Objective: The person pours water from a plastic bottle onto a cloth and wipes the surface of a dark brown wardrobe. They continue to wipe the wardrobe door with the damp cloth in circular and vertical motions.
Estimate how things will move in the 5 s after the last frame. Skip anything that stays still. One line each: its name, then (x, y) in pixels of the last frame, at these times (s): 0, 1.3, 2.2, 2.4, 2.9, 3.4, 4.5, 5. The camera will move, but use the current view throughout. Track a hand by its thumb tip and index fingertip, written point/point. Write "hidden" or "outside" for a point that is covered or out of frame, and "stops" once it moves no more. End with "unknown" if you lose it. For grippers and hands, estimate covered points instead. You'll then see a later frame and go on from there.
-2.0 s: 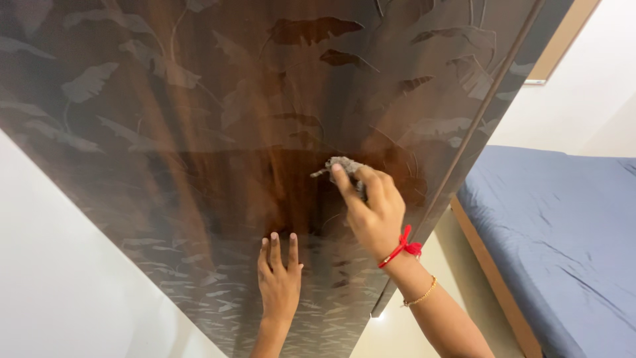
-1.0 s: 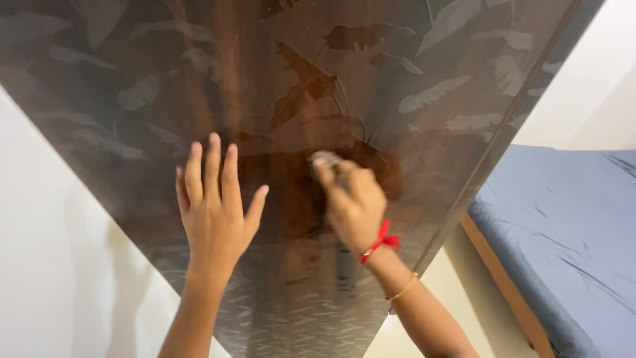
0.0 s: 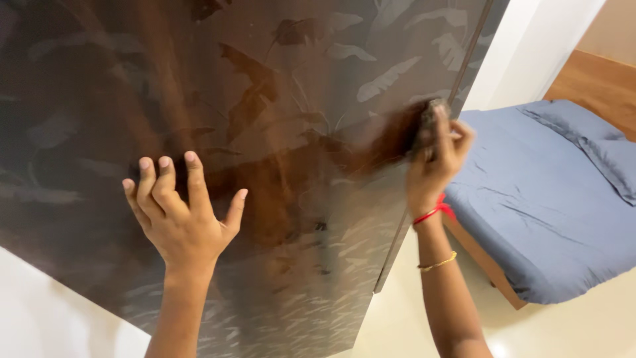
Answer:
small grey-brown cloth: (430, 124) (370, 211) (289, 231) (375, 181) (312, 184) (335, 185) (399, 168) (417, 158)
left hand: (239, 189)/(191, 154) (293, 284)/(270, 272) (263, 307)/(250, 294) (250, 313)/(238, 300) (233, 318)/(219, 307) (227, 326)/(211, 316) (290, 306)/(270, 289) (316, 309)/(295, 292)
right hand: (423, 137)/(428, 110) (375, 215)/(366, 206) (316, 238)/(294, 223) (364, 197)/(363, 177) (311, 203)/(300, 182) (337, 202)/(327, 182) (407, 191)/(395, 173) (423, 181)/(411, 164)

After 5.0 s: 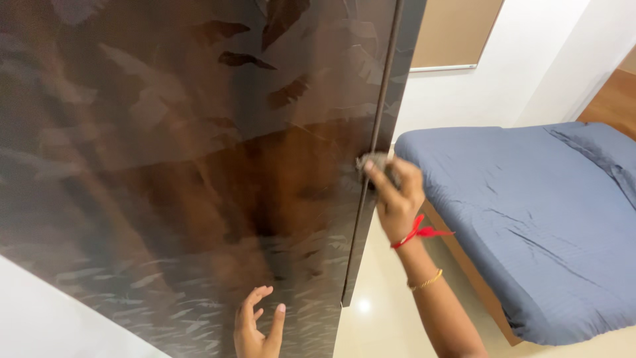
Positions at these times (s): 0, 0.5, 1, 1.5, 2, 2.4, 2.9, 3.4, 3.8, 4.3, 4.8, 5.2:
small grey-brown cloth: (377, 165) (377, 148) (364, 178) (290, 204) (241, 207) (254, 205) (240, 194) (252, 199) (234, 180) (207, 196) (170, 212) (83, 205)
left hand: (280, 306)/(263, 288) (293, 306)/(276, 288) (298, 303)/(282, 284) (267, 308)/(253, 289) (253, 277)/(237, 253) (255, 210)/(244, 202) (261, 219)/(250, 200) (271, 214)/(257, 196) (266, 200)/(250, 177) (249, 205)/(225, 182) (194, 222)/(179, 202) (124, 219)/(94, 201)
right hand: (384, 188)/(368, 170) (384, 169)/(368, 147) (371, 200)/(355, 177) (310, 211)/(294, 196) (252, 219)/(248, 201) (273, 209)/(267, 192) (268, 200)/(272, 191) (324, 249)/(342, 218) (321, 256)/(338, 218) (320, 258)/(340, 220) (322, 255)/(343, 221) (324, 253)/(343, 223)

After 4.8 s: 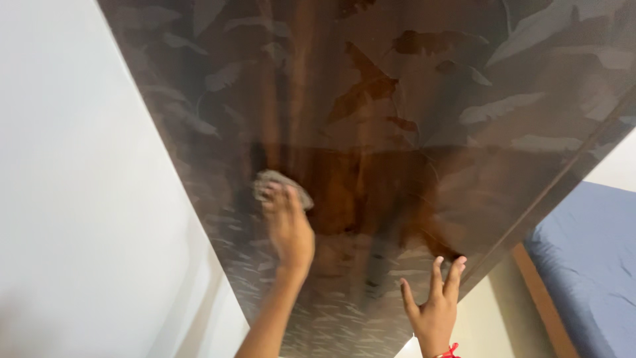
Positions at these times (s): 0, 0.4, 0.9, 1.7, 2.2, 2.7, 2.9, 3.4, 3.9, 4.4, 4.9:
small grey-brown cloth: (281, 190) (222, 161) (197, 154) (205, 170) (221, 172) (247, 179) (214, 177) (219, 172) (244, 178) (269, 181) (291, 169)
left hand: (296, 205)/(292, 184) (246, 183)/(231, 161) (227, 176)/(206, 153) (228, 186)/(210, 167) (235, 191)/(231, 173) (251, 192)/(250, 174) (234, 193)/(213, 174) (236, 190)/(226, 170) (266, 197)/(255, 177) (286, 201)/(283, 182) (305, 191)/(298, 169)
right hand: (404, 282)/(439, 257) (407, 280)/(437, 258) (409, 277)/(438, 256) (413, 277)/(436, 253) (413, 277)/(432, 252) (415, 279)/(437, 254) (412, 276)/(434, 252) (406, 271)/(422, 251) (386, 278)/(396, 246) (386, 280)/(391, 254) (390, 278)/(395, 255)

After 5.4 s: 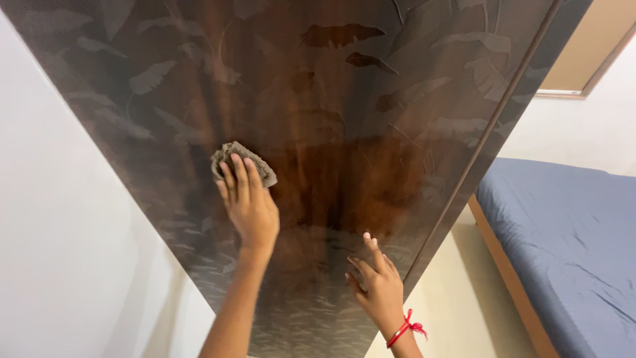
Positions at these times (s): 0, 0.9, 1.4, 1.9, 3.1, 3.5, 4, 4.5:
small grey-brown cloth: (242, 167) (330, 168) (129, 166) (265, 168) (409, 192) (349, 171) (398, 209) (373, 192)
left hand: (266, 189)/(258, 166) (325, 182)/(335, 162) (154, 179)/(126, 157) (263, 180)/(269, 160) (395, 202)/(419, 186) (367, 185)/(369, 163) (404, 220)/(419, 200) (385, 203)/(394, 183)
right hand: (351, 276)/(352, 258) (347, 273)/(351, 256) (349, 271)/(351, 259) (349, 267)/(353, 256) (410, 246)/(444, 225) (398, 246)/(441, 223) (399, 246)/(443, 224) (394, 250)/(444, 227)

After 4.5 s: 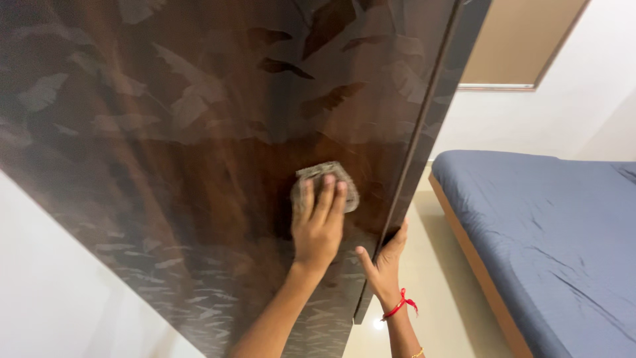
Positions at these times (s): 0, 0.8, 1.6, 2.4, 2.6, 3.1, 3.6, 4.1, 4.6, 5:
small grey-brown cloth: (326, 189) (266, 188) (297, 290) (372, 202) (350, 227) (349, 228) (361, 220) (382, 214) (395, 215) (385, 221)
left hand: (340, 200)/(345, 179) (286, 202)/(284, 182) (274, 281)/(289, 270) (284, 275)/(256, 242) (293, 273)/(261, 238) (286, 274)/(259, 241) (280, 271)/(264, 242) (272, 268)/(266, 241) (272, 270)/(269, 243) (279, 275)/(271, 244)
right hand: (358, 247)/(406, 220) (358, 249)/(416, 225) (303, 287)/(306, 274) (359, 220)/(363, 209) (347, 244)/(345, 236) (355, 238)/(345, 223) (363, 236)/(352, 219) (375, 228)/(372, 213) (380, 232)/(381, 217) (369, 235)/(370, 220)

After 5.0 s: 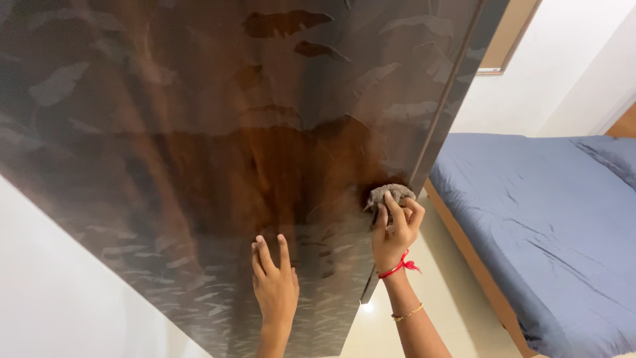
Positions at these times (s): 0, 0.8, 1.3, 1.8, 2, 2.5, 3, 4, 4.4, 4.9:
small grey-brown cloth: (390, 198) (338, 201) (307, 205) (265, 221) (250, 235) (232, 228) (182, 248) (117, 252) (88, 248) (50, 241)
left hand: (289, 266)/(278, 236) (277, 270)/(264, 237) (250, 275)/(222, 256) (243, 286)/(215, 265) (237, 289)/(209, 269) (222, 301)/(193, 285) (203, 304)/(174, 291) (173, 322)/(140, 313) (167, 323)/(134, 315) (164, 324)/(130, 316)
right hand: (375, 214)/(375, 199) (332, 217)/(324, 203) (301, 227)/(288, 213) (271, 237)/(253, 222) (261, 243)/(240, 230) (239, 247)/(219, 232) (193, 258)/(174, 247) (131, 270)/(107, 261) (104, 266)/(80, 257) (77, 262)/(64, 254)

